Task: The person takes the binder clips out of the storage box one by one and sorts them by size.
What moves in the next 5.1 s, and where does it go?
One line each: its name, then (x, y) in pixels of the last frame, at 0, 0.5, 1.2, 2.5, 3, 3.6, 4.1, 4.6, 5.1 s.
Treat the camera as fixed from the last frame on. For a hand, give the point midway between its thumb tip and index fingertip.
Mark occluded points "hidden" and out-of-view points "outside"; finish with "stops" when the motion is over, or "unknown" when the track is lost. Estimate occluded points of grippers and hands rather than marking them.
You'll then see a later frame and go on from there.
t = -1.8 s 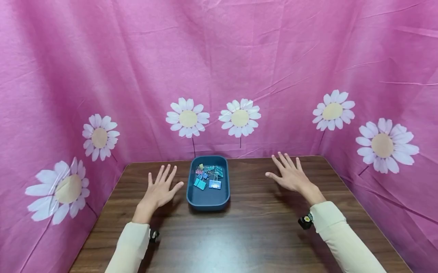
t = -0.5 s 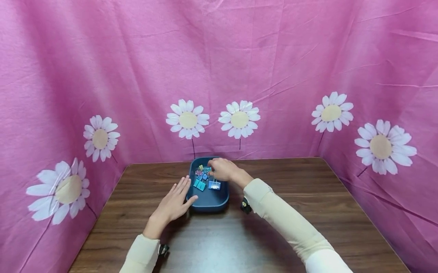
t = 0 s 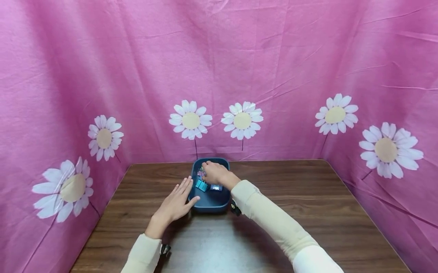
large teal binder clip: (201, 185) (200, 186) (199, 186) (203, 185) (205, 185) (214, 180) (222, 175) (230, 171) (241, 168)
right hand: (205, 172) (204, 181) (208, 189) (207, 185) (208, 181) (218, 176) (228, 171) (238, 168) (249, 166)

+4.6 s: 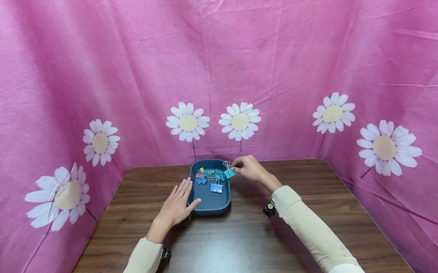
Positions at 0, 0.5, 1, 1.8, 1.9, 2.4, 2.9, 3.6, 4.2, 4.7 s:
large teal binder clip: (229, 173) (240, 170) (245, 168) (248, 166) (249, 167) (249, 171) stops
right hand: (237, 169) (248, 167) (252, 166) (256, 165) (257, 165) (258, 170) (258, 172) (260, 170) (256, 161) (240, 158)

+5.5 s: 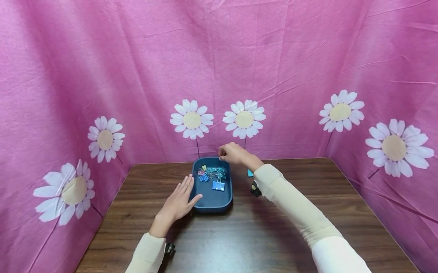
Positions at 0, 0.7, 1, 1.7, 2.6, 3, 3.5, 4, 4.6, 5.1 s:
large teal binder clip: (219, 171) (219, 171) (219, 171) hidden (216, 174) (217, 171) (220, 171) (224, 170) (235, 166) (244, 164)
right hand: (223, 159) (220, 164) (220, 171) (222, 177) (220, 169) (223, 167) (226, 166) (230, 165) (242, 162) (252, 161)

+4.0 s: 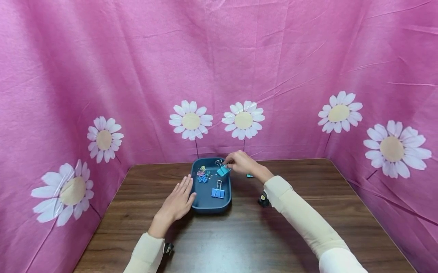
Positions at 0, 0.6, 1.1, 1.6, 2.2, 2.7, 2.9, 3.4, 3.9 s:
large teal binder clip: (223, 171) (234, 166) (243, 165) (256, 165) (264, 166) (268, 167) (269, 167) (267, 171) (268, 172)
right hand: (229, 166) (241, 163) (251, 161) (264, 162) (274, 163) (278, 164) (278, 165) (276, 168) (278, 170)

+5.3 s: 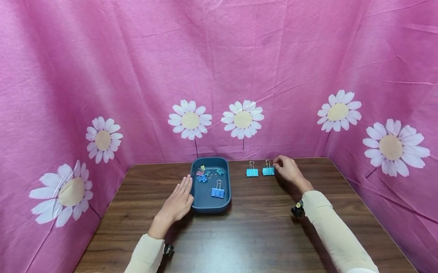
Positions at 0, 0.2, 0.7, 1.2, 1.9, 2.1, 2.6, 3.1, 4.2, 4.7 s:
right hand: (280, 165) (278, 162) (271, 159) (259, 160) (241, 163) (236, 163) (225, 169) (216, 177) (221, 190) (220, 187)

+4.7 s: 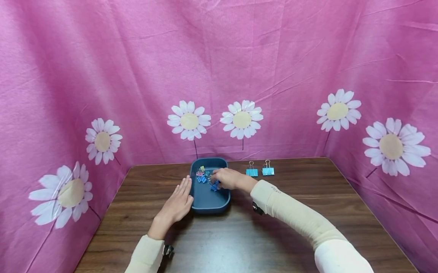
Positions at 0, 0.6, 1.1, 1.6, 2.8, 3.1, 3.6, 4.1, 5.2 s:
large blue binder clip: (215, 187) (215, 184) (216, 182) (216, 183) (226, 177) (231, 173) (243, 167) (254, 165) (272, 167)
right hand: (219, 188) (220, 183) (221, 180) (221, 180) (232, 173) (238, 170) (251, 164) (263, 163) (282, 164)

